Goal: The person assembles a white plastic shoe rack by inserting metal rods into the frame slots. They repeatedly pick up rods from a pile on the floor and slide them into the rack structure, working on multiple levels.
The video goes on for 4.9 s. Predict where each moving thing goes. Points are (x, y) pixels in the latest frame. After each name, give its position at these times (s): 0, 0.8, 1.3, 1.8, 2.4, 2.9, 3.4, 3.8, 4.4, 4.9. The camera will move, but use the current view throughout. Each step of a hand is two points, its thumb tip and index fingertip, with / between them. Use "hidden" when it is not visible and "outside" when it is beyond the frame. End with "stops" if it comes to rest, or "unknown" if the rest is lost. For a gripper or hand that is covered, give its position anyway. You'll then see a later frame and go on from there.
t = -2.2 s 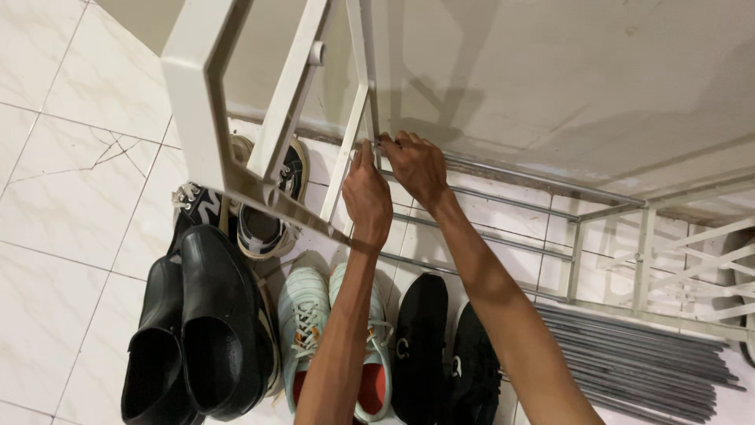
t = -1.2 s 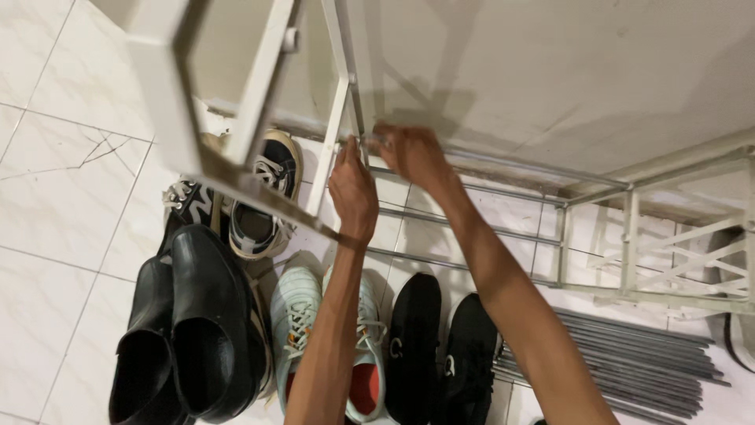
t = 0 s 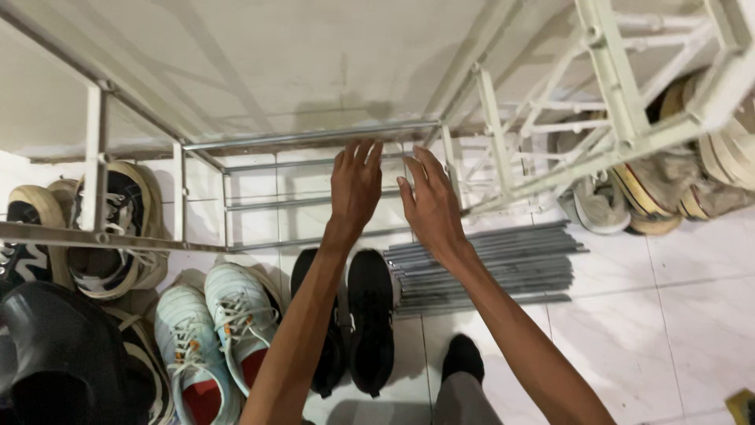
grey metal rod: (313, 135) (313, 135) (313, 135) (320, 139) (314, 148) (313, 144) (315, 146) (317, 145) (317, 150) (319, 153)
white plastic rack side frame: (590, 83) (590, 83) (590, 83) (583, 92) (589, 87) (586, 88) (595, 92) (599, 95) (601, 95) (608, 97)
left hand: (376, 164)/(377, 141) (418, 178)/(417, 156) (413, 158)/(420, 126) (432, 131)/(439, 118) (429, 129)/(429, 124) (431, 128)/(429, 122) (431, 127)/(426, 131) (436, 124)/(436, 120) (433, 127)/(435, 117) (436, 130)/(432, 127)
right hand: (401, 180)/(406, 159) (500, 180)/(502, 168) (451, 140)/(461, 116) (446, 127)/(453, 122) (445, 124)/(449, 127) (444, 131)/(448, 130) (444, 124)/(449, 130) (444, 125)/(449, 125) stops

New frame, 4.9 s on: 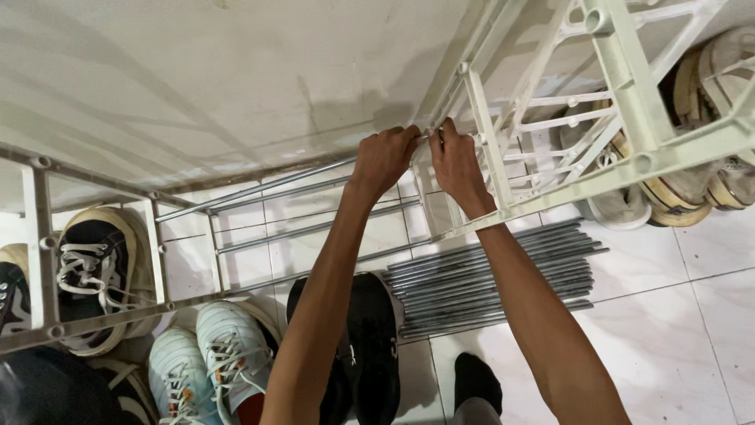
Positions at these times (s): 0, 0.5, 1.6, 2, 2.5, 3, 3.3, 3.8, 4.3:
grey metal rod: (291, 177) (307, 197) (466, 282) (485, 275) (494, 270) hidden hidden hidden hidden
white plastic rack side frame: (613, 100) (579, 92) (468, 175) stops
left hand: (419, 140)/(415, 137) (438, 182)/(429, 175) (499, 280)/(501, 270) (489, 272)/(500, 262) (448, 275)/(461, 257) (438, 276)/(449, 265) (411, 276)/(425, 257) (272, 264)/(276, 255) (234, 301)/(235, 288)
right hand: (431, 132)/(437, 133) (435, 136)/(433, 131) (593, 259)/(582, 263) (523, 277)/(522, 259) (539, 260)/(535, 248) (513, 254)/(514, 249) (489, 257)/(490, 251) (354, 278)/(355, 266) (259, 296)/(252, 279)

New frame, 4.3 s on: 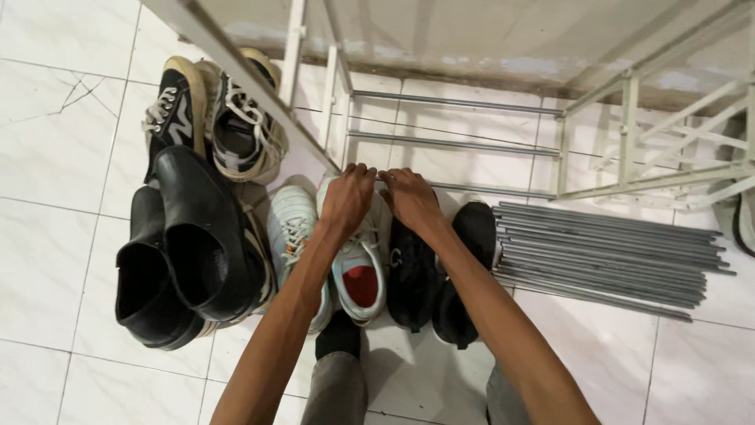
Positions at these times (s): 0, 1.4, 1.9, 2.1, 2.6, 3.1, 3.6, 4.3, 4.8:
white plastic rack side frame: (293, 53) (334, 62) (324, 56) (324, 57) (333, 58) (344, 55) (337, 56) (302, 30) (347, 87)
left hand: (367, 186)/(371, 176) (349, 165)/(340, 148) (347, 167)/(337, 141) (348, 166)/(339, 146) (344, 167)/(335, 137) (346, 163)/(341, 153) (350, 162)/(339, 150) (335, 160)/(328, 158) (447, 170)/(447, 159)
right hand: (385, 192)/(383, 175) (358, 170)/(362, 168) (356, 169)/(360, 170) (355, 169)/(360, 170) (355, 169)/(360, 172) (363, 171)/(355, 167) (358, 169)/(360, 167) (398, 172)/(400, 159) (513, 194)/(515, 204)

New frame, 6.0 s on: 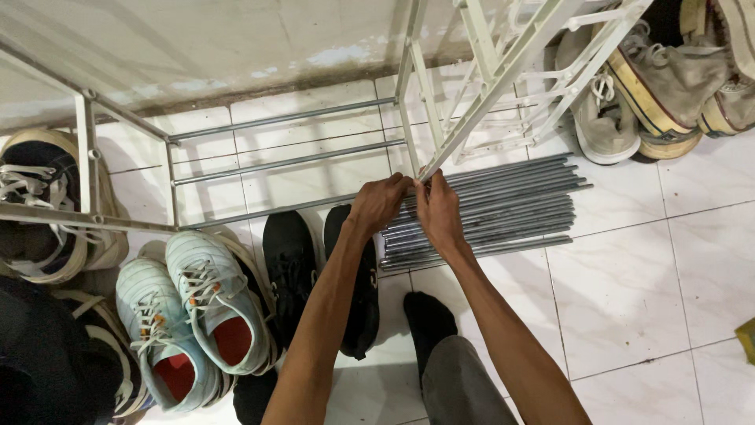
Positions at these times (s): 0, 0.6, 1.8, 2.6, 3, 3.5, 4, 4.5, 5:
white plastic rack side frame: (472, 65) (462, 64) (473, 63) (485, 56) (494, 60) (501, 54) (483, 51) stops
left hand: (402, 193)/(407, 186) (408, 188)/(409, 181) (404, 194)/(400, 190) (416, 192)/(410, 186) (417, 191)/(408, 190) (416, 190)/(414, 183) (417, 188)/(411, 183) (417, 191)/(417, 174) (377, 166)/(371, 140)
right hand: (418, 184)/(422, 175) (418, 177)/(424, 170) (417, 171)/(421, 175) (427, 169)/(430, 162) (428, 173)/(434, 160) (434, 171)/(437, 158) (419, 168)/(427, 149) (420, 175)/(427, 149) (418, 166)/(428, 158)

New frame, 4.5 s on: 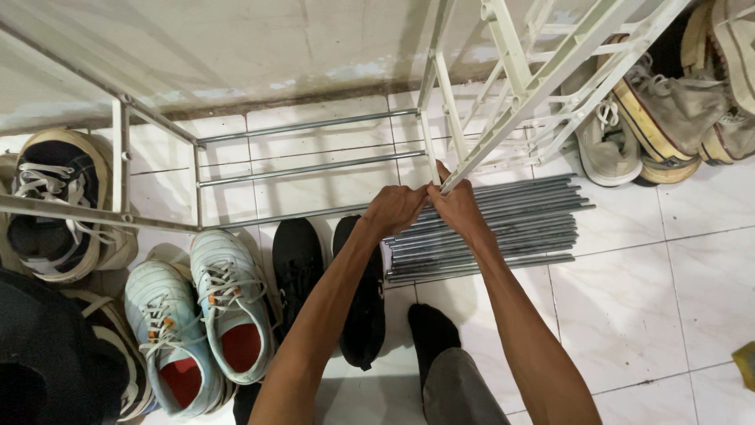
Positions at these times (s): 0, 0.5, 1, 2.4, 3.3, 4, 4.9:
white plastic rack side frame: (501, 71) (503, 69) (518, 69) (540, 68) (545, 68) (552, 80) (549, 94)
left hand: (425, 202)/(426, 185) (388, 176)/(383, 150) (311, 172)/(314, 169) (404, 162)/(402, 167) (410, 169)/(413, 166) (413, 168)/(416, 171) (417, 130)/(417, 125)
right hand: (429, 186)/(437, 162) (428, 178)/(437, 170) (394, 196)/(403, 216) (426, 174)/(429, 150) (429, 176)/(436, 148) (433, 178)/(439, 151) (425, 119)/(430, 119)

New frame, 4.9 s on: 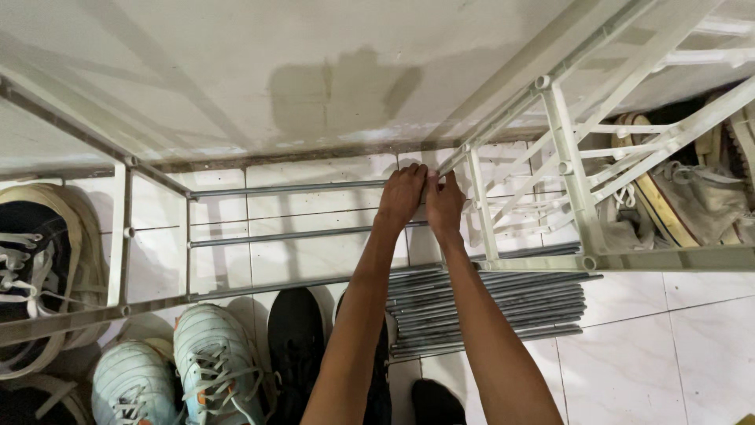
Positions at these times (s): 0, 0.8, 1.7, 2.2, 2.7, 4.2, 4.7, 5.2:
white plastic rack side frame: (94, 230) (94, 230) (94, 230) (94, 230) (94, 230) outside outside outside
white plastic rack side frame: (570, 168) (585, 159) (618, 174) (616, 177) (632, 190) (490, 229) stops
left hand: (422, 182)/(422, 176) (418, 182)/(421, 172) (430, 171)/(425, 179) (427, 179)/(429, 174) (418, 166)/(416, 164) (203, 217)/(209, 209) (187, 213)/(185, 208) (183, 216)/(176, 203)
right hand: (432, 174)/(437, 173) (440, 166)/(438, 170) (443, 165)/(437, 172) (447, 169)/(441, 178) (444, 167)/(440, 177) (210, 213)/(203, 194) (199, 201)/(209, 198) (193, 205)/(205, 202)

